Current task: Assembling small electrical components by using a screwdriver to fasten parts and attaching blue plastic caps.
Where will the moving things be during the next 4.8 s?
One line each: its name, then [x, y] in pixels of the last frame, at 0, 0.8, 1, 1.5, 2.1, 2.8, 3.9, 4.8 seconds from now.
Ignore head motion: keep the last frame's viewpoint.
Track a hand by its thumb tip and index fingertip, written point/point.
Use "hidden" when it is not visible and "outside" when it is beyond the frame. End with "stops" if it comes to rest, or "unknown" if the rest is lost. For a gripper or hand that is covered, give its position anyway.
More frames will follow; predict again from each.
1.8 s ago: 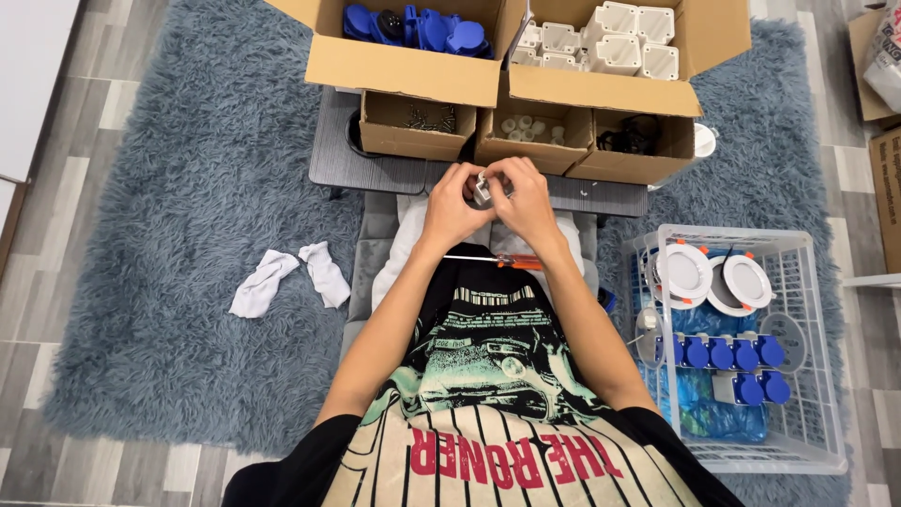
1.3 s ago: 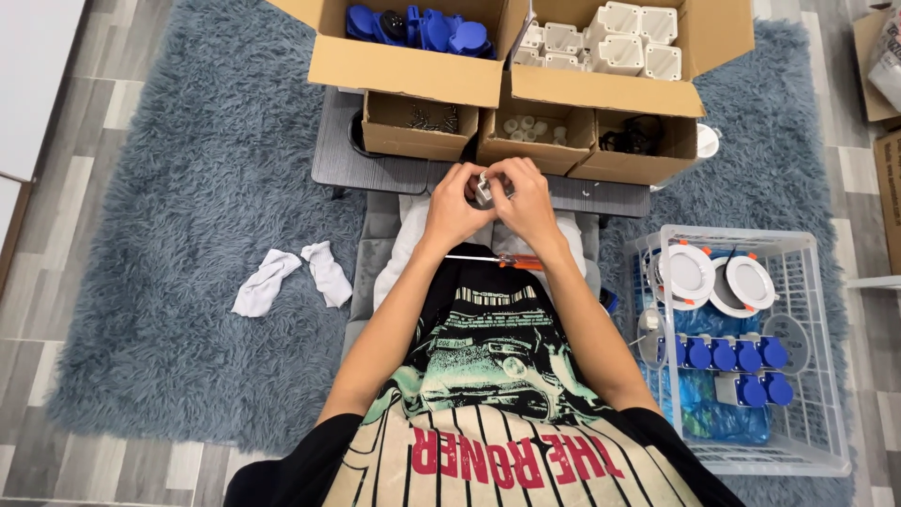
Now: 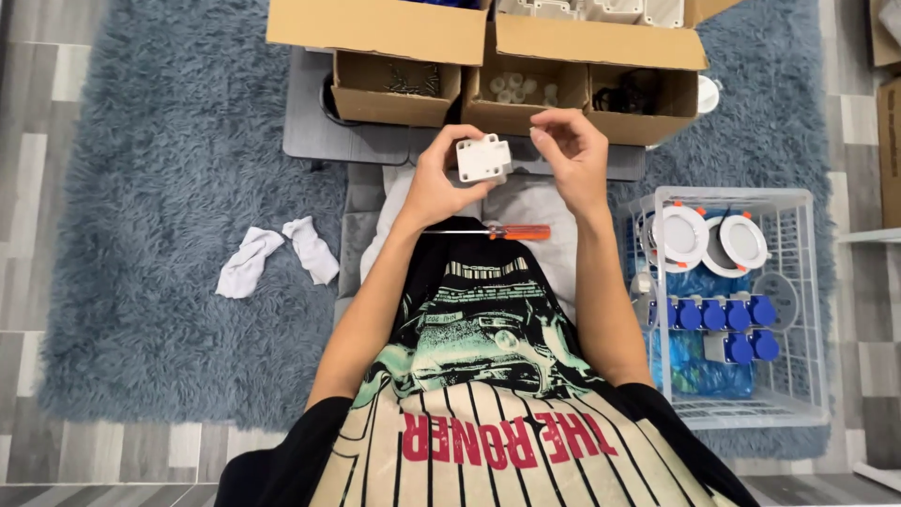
right hand: [530, 134]/[530, 123] [486, 146]/[480, 143] [484, 142]/[476, 139] [484, 149]/[479, 148] [486, 150]/[482, 146] [487, 156]/[481, 150] [483, 145]/[480, 142] [482, 146]/[480, 142]

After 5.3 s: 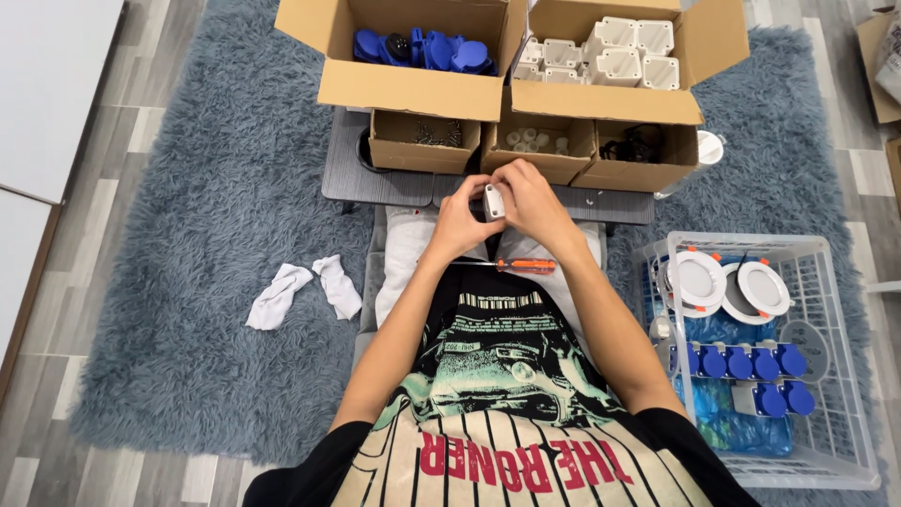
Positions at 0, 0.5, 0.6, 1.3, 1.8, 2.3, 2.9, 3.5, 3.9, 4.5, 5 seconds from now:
white plastic socket housing: [493, 201] [492, 203] [491, 203] [491, 202] [491, 201] [491, 202] [492, 202] [497, 201] [482, 200] [504, 213] [515, 212]
left hand: [507, 226]/[493, 181] [507, 226]/[493, 181] [507, 226]/[493, 181] [507, 225]/[492, 181] [507, 225]/[492, 180] [506, 226]/[493, 180] [506, 225]/[493, 181] [506, 224]/[490, 182] [463, 181]/[480, 171] [506, 229]/[502, 191] [510, 240]/[499, 180]
right hand: [497, 186]/[495, 183] [496, 187]/[495, 183] [496, 187]/[496, 184] [496, 189]/[494, 184] [498, 187]/[495, 181] [499, 186]/[494, 182] [499, 185]/[496, 181] [529, 182]/[523, 178] [528, 192]/[521, 189] [549, 193]/[525, 181] [532, 217]/[525, 189]

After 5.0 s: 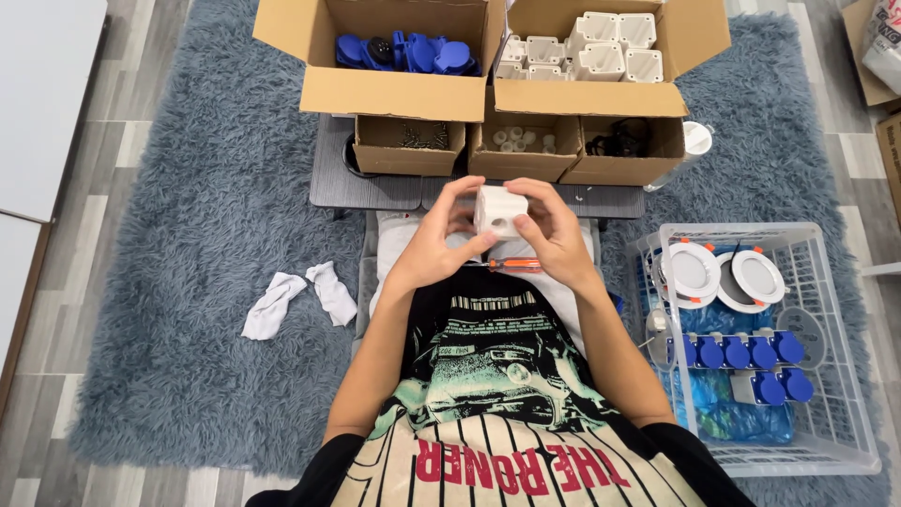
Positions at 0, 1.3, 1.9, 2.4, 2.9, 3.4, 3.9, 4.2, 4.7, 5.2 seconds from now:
left hand: [496, 241]/[482, 181] [500, 248]/[496, 200] [490, 241]/[489, 183] [489, 231]/[490, 188] [500, 245]/[488, 186] [490, 233]/[489, 187] [487, 229]/[484, 183] [487, 232]/[487, 188] [484, 231]/[483, 186] [484, 232]/[483, 180]
right hand: [517, 217]/[508, 189] [500, 241]/[505, 187] [504, 244]/[519, 180] [517, 227]/[510, 191] [514, 229]/[511, 179] [501, 238]/[512, 178] [514, 230]/[517, 182] stops

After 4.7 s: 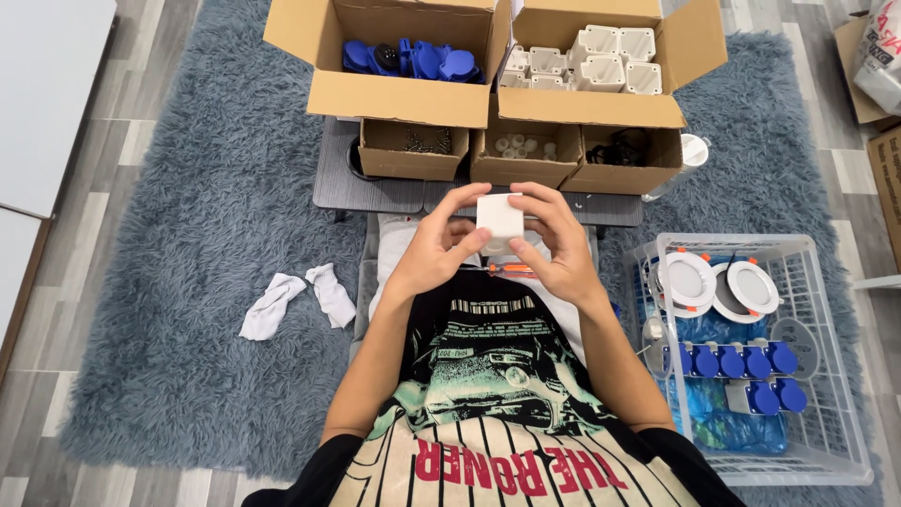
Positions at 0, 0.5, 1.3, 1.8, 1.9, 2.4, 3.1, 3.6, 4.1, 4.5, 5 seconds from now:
white plastic socket housing: [500, 221] [498, 220] [546, 63] [521, 23] [525, 31] [550, 25] stops
white socket with blue cap: [755, 397] [755, 397] [755, 397] [755, 397] [755, 397] [755, 397] [755, 397] [755, 397] [767, 330] [656, 209] [494, 171]
left hand: [486, 234]/[486, 189] [487, 234]/[486, 184] [474, 215]/[468, 184] [485, 227]/[484, 204] [484, 227]/[484, 204] [479, 222]/[477, 203] [479, 197]/[475, 178] [383, 152]/[372, 137] [499, 181]/[496, 162] [514, 189]/[515, 169] [472, 179]/[480, 158]
right hand: [511, 239]/[510, 196] [512, 239]/[519, 184] [542, 75]/[554, 28] [515, 26]/outside [521, 26]/outside [619, 82]/[638, 60] [776, 322]/[798, 327] [722, 191]/[742, 183] [747, 330]/[785, 314] [628, 233]/[656, 198] [481, 198]/[491, 164]

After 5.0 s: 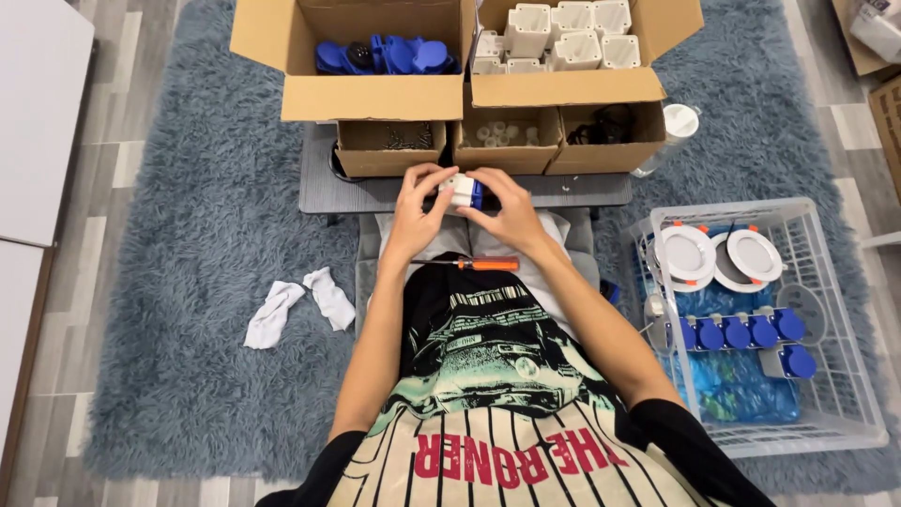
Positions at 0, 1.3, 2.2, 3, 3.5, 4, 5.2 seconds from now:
white socket with blue cap: [463, 192] [460, 195] [459, 195] [459, 196] [459, 198] [459, 199] [445, 209]
left hand: [451, 192]/[457, 170] [464, 187]/[446, 185] [463, 190]/[450, 180] [458, 193]/[450, 184] [462, 187]/[458, 176] [443, 171]/[455, 164] [470, 222]/[469, 192]
right hand: [462, 210]/[469, 175] [460, 213]/[466, 177] [461, 213]/[466, 176] [460, 213]/[466, 176] [459, 215]/[465, 177] [460, 215]/[465, 177] [470, 227]/[475, 183]

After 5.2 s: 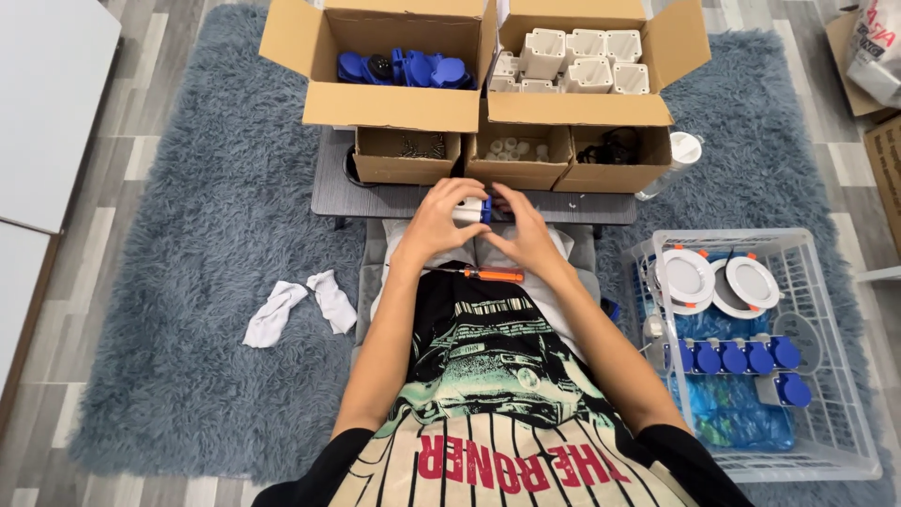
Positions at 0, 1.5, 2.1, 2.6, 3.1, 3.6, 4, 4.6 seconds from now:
orange-handled screwdriver: [474, 273] [573, 232] [569, 234] [567, 233] [562, 235] [561, 232] [564, 233] [570, 230]
right hand: [483, 234]/[491, 191] [615, 236]/[608, 229] [605, 236]/[599, 229] [597, 233]/[591, 227] [601, 225]/[589, 219] [600, 223]/[588, 223] [595, 229]/[596, 222] [596, 238]/[601, 231]

